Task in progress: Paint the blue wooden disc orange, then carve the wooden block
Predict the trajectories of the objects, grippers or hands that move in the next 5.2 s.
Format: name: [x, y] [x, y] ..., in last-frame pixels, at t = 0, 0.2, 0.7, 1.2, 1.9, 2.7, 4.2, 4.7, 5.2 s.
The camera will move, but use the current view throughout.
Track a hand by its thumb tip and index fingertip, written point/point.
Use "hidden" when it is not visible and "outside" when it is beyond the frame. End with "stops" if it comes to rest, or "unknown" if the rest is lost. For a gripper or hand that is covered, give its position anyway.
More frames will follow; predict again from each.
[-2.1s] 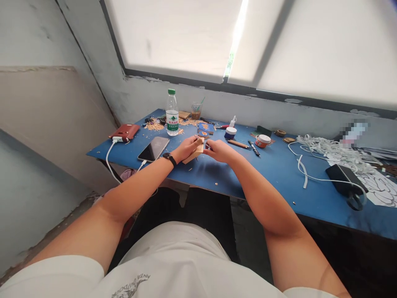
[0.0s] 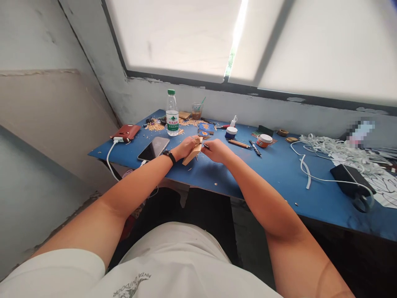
left hand: [203, 138]/[196, 145] [202, 137]/[196, 145] [202, 129]/[195, 145] [203, 133]/[199, 147] [202, 141]/[197, 146] [206, 137]/[197, 147] [202, 142]/[197, 148] [204, 140]/[196, 149] [202, 144]/[199, 149]

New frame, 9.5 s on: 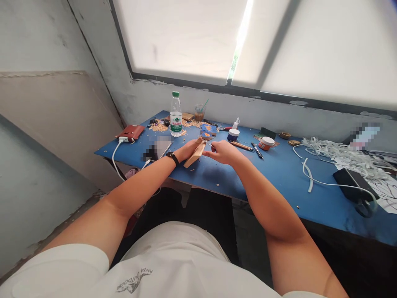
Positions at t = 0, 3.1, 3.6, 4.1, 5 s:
light wooden block: [196, 153] [192, 151] [190, 150] [190, 162] [190, 165]
carving knife: [210, 145] [197, 150] [200, 147] [196, 153] [196, 154]
left hand: [208, 135]/[202, 151] [204, 155]/[193, 160] [201, 153]/[199, 149] [191, 147]/[204, 146] [200, 147]/[192, 157]
right hand: [201, 152]/[212, 155] [202, 154]/[203, 155] [195, 153]/[206, 155] [193, 157]/[199, 159] [192, 159]/[202, 162]

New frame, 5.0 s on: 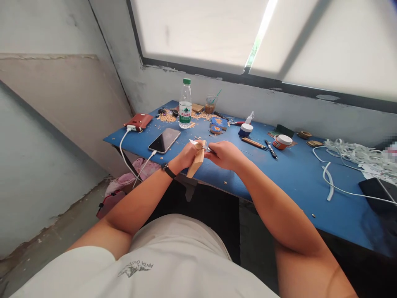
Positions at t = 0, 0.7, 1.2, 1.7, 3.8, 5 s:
light wooden block: [197, 160] [194, 158] [191, 154] [199, 148] hidden [201, 147]
carving knife: [204, 148] [202, 145] [196, 144] [198, 152] [201, 153] [203, 151]
left hand: [209, 142]/[199, 151] [197, 128]/[200, 147] [199, 163]/[198, 139] [210, 159]/[210, 139] unknown
right hand: [199, 153]/[209, 157] [196, 153]/[204, 155] [192, 156]/[198, 156] [202, 156]/[203, 155] [208, 158]/[205, 158] [210, 158]/[208, 158]

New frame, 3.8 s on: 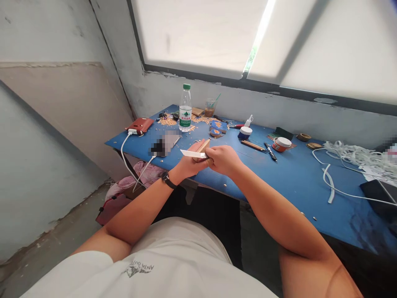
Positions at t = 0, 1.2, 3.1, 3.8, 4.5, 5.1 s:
right hand: [208, 161]/[206, 161] [210, 161]/[208, 161] [214, 158]/[213, 157] [216, 158]/[215, 161] [208, 158]/[208, 158] [210, 160]/[210, 163]

